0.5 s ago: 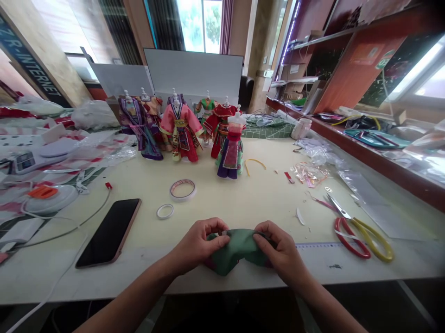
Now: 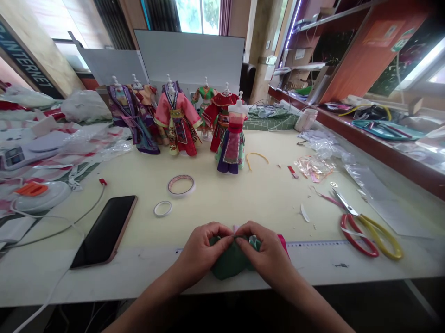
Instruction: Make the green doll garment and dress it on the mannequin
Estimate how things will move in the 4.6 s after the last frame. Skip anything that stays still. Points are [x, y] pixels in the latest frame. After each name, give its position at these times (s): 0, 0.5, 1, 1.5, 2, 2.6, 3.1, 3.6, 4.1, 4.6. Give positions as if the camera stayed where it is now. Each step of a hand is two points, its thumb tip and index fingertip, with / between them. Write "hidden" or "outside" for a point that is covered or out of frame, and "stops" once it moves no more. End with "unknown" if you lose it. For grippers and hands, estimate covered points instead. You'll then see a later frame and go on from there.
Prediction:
left hand: [234, 237]/[236, 241] [230, 232]/[230, 231] [229, 233]/[235, 235] [228, 232]/[234, 238] [229, 231]/[233, 235] [227, 232]/[231, 239] [230, 231]/[232, 237] stops

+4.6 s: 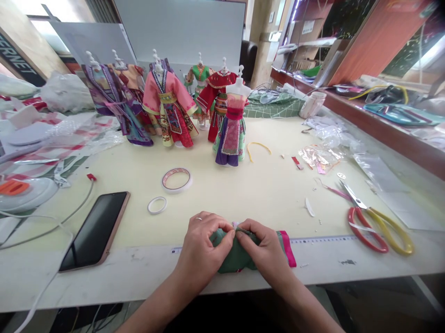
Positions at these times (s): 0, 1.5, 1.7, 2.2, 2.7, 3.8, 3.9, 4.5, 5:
left hand: [230, 229]/[232, 234] [229, 228]/[228, 235] [229, 227]/[228, 235] [230, 224]/[233, 230] [231, 230]/[232, 235] [238, 232]/[241, 238] [237, 231]/[239, 236] [235, 231]/[238, 228] [236, 227]/[238, 233]
right hand: [239, 233]/[237, 240] [236, 232]/[234, 238] [237, 232]/[235, 239] [238, 230]/[236, 237] [241, 233]/[237, 237] [244, 227]/[243, 233] [244, 228]/[242, 235] [244, 227]/[242, 235] [250, 228]/[245, 226]

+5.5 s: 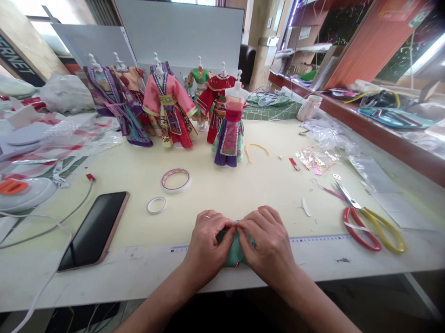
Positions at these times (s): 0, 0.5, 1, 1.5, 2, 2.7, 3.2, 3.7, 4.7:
right hand: [243, 225]/[237, 232] [243, 226]/[242, 232] [242, 226]/[241, 232] [242, 229]/[241, 234] [246, 221]/[245, 228] [240, 225]/[238, 233] stops

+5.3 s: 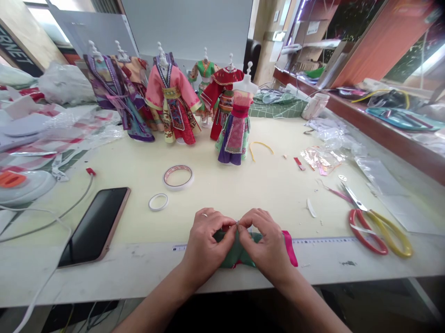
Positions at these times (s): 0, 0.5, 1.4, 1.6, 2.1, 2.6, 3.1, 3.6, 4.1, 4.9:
scrap of white tape backing: hidden [237, 223] [235, 223] [234, 223] [238, 223] [239, 220] [251, 229] [258, 246] [259, 247] [253, 262]
left hand: [234, 225]/[237, 228] [230, 223]/[233, 230] [231, 223]/[233, 230] [231, 222]/[233, 230] [230, 220]/[232, 228] [226, 213]/[232, 223] [214, 235]/[223, 218] [186, 233]/[190, 217] [183, 237]/[189, 220] [249, 266]/[253, 262]
right hand: [244, 226]/[243, 235] [241, 225]/[242, 233] [238, 225]/[239, 235] [237, 224]/[240, 235] [240, 222]/[237, 233] [242, 219]/[241, 229] [255, 230]/[253, 237] [264, 248]/[259, 247] [264, 249]/[260, 248] [259, 261]/[258, 273]

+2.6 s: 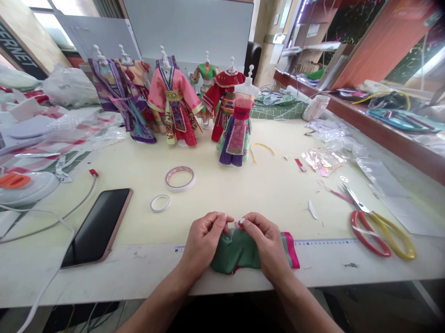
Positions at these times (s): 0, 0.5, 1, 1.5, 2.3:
scrap of white tape backing: [241, 221] [253, 231] [260, 247] [261, 248] [255, 264]
left hand: [228, 214]/[233, 225] [216, 236]/[225, 219] [188, 234]/[192, 219] [185, 238]/[191, 221] [251, 268]/[255, 263]
right hand: [244, 220]/[243, 230] [257, 232]/[255, 238] [265, 250]/[261, 249] [266, 250]/[261, 249] [261, 262]/[261, 274]

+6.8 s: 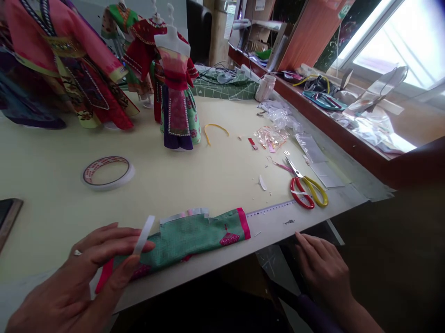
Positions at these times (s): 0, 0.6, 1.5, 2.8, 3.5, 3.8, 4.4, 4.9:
small white tape roll: [144, 236] [203, 248] [202, 237] [207, 241] [204, 224] [204, 225] [195, 220] [205, 235]
left hand: [128, 259]/[136, 250] [195, 256]/[201, 268] [195, 249]/[199, 254] [204, 248]/[206, 251] [188, 222]/[188, 227] [189, 230]/[191, 215] [193, 218]/[192, 218] [202, 250]/[208, 249]
right hand: [298, 249]/[292, 236] [243, 266]/[234, 288] [311, 248]/[296, 261] [218, 232]/[211, 233] [212, 238]/[211, 243] [213, 241]/[210, 245] [206, 227]/[200, 224] [221, 232]/[209, 226]

